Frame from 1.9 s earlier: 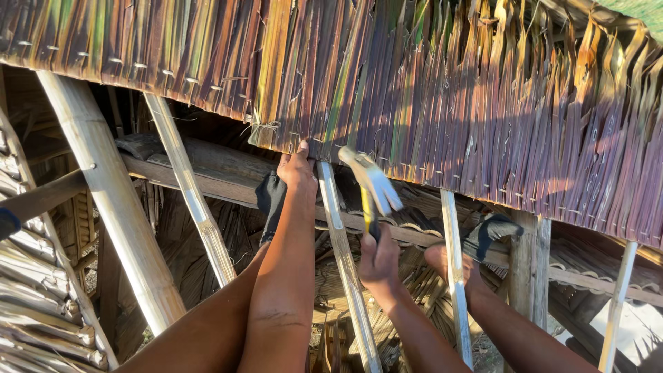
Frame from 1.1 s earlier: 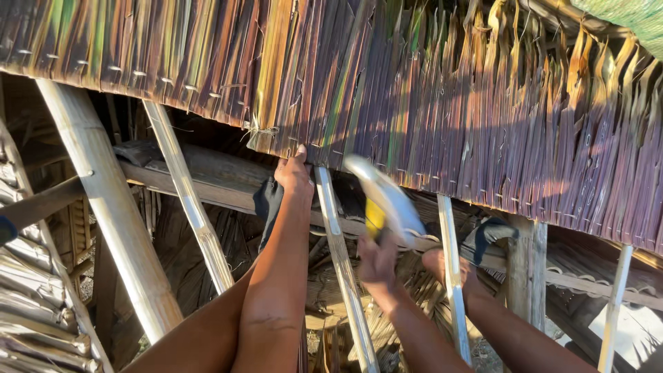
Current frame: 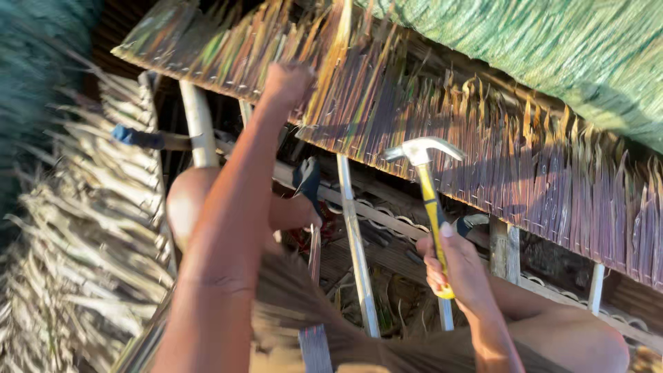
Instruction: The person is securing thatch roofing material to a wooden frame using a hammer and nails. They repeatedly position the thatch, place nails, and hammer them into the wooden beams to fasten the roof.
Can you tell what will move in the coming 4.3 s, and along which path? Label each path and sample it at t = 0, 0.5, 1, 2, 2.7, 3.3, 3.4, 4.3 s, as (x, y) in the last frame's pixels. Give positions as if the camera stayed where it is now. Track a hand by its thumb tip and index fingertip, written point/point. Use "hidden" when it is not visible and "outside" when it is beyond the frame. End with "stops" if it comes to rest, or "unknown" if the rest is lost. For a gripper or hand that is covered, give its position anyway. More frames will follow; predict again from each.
claw hammer with yellow and black handle: (430, 202) outside outside hidden hidden hidden hidden hidden
machete with blue-wrapped handle: (161, 141) (161, 141) (161, 141) hidden (169, 128) (32, 142) (32, 142) (144, 133)
left hand: (310, 72)/(312, 76) outside outside outside (151, 119)/(143, 120) outside outside (112, 130)/(113, 124)
right hand: (444, 229)/(428, 251) outside outside outside/(258, 370) (143, 104)/(146, 111) outside outside (135, 144)/(121, 114)

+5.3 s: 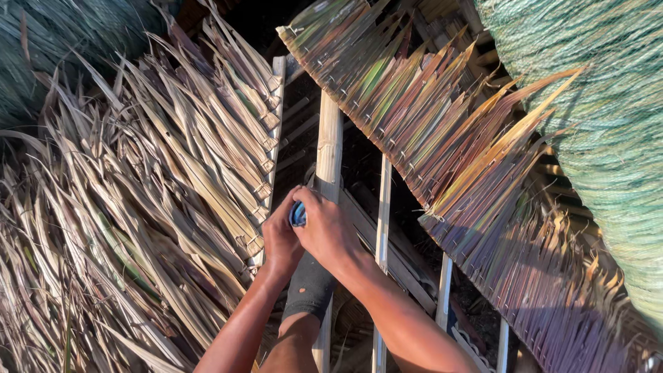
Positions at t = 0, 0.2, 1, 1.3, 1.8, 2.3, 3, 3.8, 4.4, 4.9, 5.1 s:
machete with blue-wrapped handle: (298, 213) (318, 208) (414, 176) (431, 205) (391, 226) (441, 200) (380, 226) (416, 197) (399, 222) (368, 207) (338, 210)
short palm-leaf thatch panel piece: (357, 73) (357, 73) (357, 73) (357, 73) (358, 67) (354, 75) (397, 77) (351, 74) (302, 82) (276, 54) (265, 38)
left hand: (317, 219)/(299, 187) (315, 216)/(311, 187) (409, 195)/(442, 172) (433, 229)/(457, 221) (335, 100)/(325, 103) (329, 100)/(321, 99) (375, 99)/(373, 89) (346, 135)/(343, 126) (303, 145)/(301, 145) (248, 54)/(245, 51) (219, 41)/(213, 26)
right hand: (297, 225)/(300, 199) (309, 219)/(311, 192) (429, 220)/(466, 210) (426, 229)/(454, 213) (391, 240)/(404, 237) (427, 237)/(449, 234) (369, 247)/(379, 246) (405, 228)/(419, 226) (394, 250)/(411, 242) (396, 268)/(399, 221) (378, 241)/(366, 215)

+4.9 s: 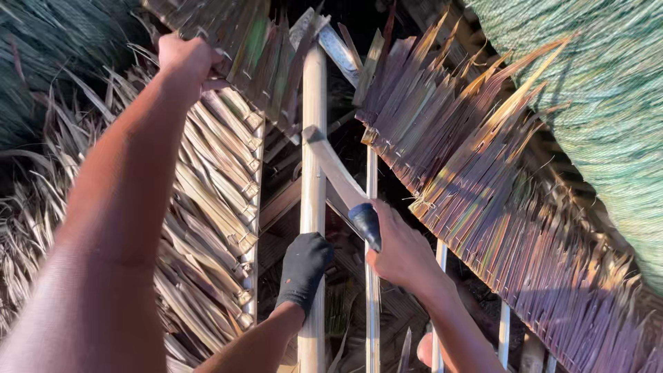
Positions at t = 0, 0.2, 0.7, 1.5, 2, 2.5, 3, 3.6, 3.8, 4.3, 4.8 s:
machete with blue-wrapped handle: (347, 192) (314, 198) (282, 150) (295, 192) (286, 182) (288, 204) stops
short palm-leaf thatch panel piece: (243, 47) (223, 33) (154, 100) (164, 79) (150, 83) (436, 156) (427, 183) (434, 168) (428, 201) (410, 243) (451, 271)
left hand: (216, 49)/(214, 46) (181, 40)/(174, 24) (205, 143)/(205, 148) (198, 122)/(198, 123) (193, 145)/(199, 150) (406, 229)/(405, 226) (369, 240)/(371, 239) (363, 235)/(365, 235) (366, 222)/(369, 221) (364, 211)/(368, 210) (414, 276)/(426, 268)
right hand: (372, 249)/(374, 203) (353, 224)/(341, 199) (298, 199)/(298, 185) (288, 207)/(288, 198) (263, 213)/(283, 190) (459, 262)/(462, 230) (416, 265)/(427, 237) (417, 242)/(421, 224) (415, 282)/(421, 262) (405, 321)/(418, 296) (399, 264)/(398, 246)

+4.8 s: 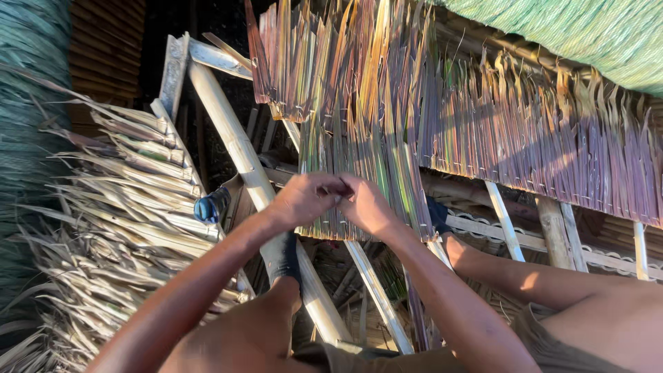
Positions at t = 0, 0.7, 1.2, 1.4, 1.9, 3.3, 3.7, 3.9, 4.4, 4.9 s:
claw hammer with yellow and black handle: hidden outside outside outside outside (436, 190) (502, 93) (443, 97) (415, 126) (417, 129)
short palm-leaf thatch panel piece: (360, 171) (360, 171) (360, 171) (360, 171) (360, 171) (363, 177) (376, 67) (368, 82) (354, 95) (364, 89)
left hand: (339, 198)/(348, 186) outside outside outside outside (310, 173)/(305, 172) (290, 53)/(294, 49) (292, 73)/(296, 68) (289, 131)/(287, 126) (320, 132)/(330, 125)
right hand: (334, 196)/(328, 183) outside outside outside outside (422, 207)/(427, 203) (468, 123)/(475, 115) (426, 119)/(429, 120) (404, 146)/(410, 147) (407, 153)/(413, 153)

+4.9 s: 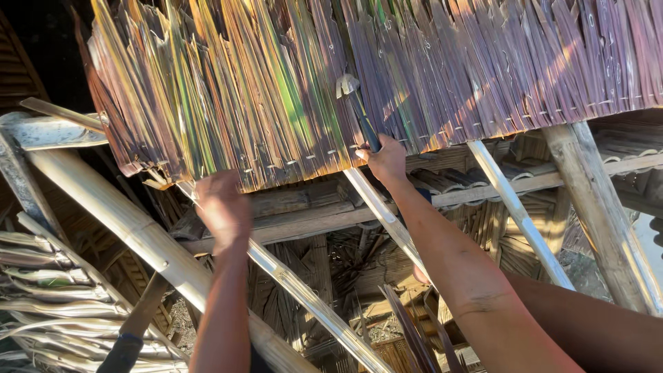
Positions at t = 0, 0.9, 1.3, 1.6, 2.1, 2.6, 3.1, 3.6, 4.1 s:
claw hammer with yellow and black handle: (360, 116) (382, 197) (379, 187) (379, 188) (384, 215) (371, 206) (390, 188) (372, 189) outside
short palm-leaf thatch panel piece: (264, 104) (261, 114) (259, 114) (259, 109) (256, 109) (240, 110) stops
left hand: (230, 192)/(240, 177) (347, 168)/(348, 164) (346, 166)/(344, 160) (326, 173)/(335, 156) (325, 182)/(335, 160) (328, 184)/(335, 162) (321, 183)/(334, 163) (319, 175)/(329, 168) outside
right hand: (359, 152)/(367, 148) (379, 220)/(383, 228) (378, 216)/(383, 224) (380, 214)/(386, 223) (377, 236)/(377, 227) (376, 223)/(384, 220) (381, 219)/(381, 218) (372, 209)/(379, 220) outside

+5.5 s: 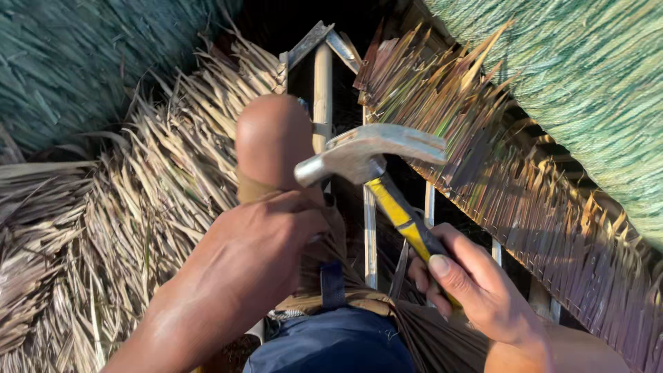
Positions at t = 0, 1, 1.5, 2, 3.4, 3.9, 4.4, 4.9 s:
claw hammer with yellow and black handle: (394, 205) (389, 142) (385, 131) (406, 161) (389, 126) (432, 135) (389, 135) (434, 173)
short palm-leaf thatch panel piece: (425, 98) (425, 98) (425, 98) (423, 117) (423, 113) (424, 105) stops
left hand: (287, 255)/(315, 234) (366, 122)/(368, 117) (368, 122)/(369, 117) (385, 148)/(374, 145) (377, 140)/(360, 150) (378, 137)/(363, 148) (376, 141)/(359, 148) (399, 130)/(389, 129)
right hand: (434, 255)/(415, 256) (389, 155)/(390, 166) (382, 146)/(384, 154) (403, 171)/(398, 182) (390, 140)/(391, 148) (405, 143)/(401, 139) (391, 148)/(394, 160) (431, 187)/(422, 200)

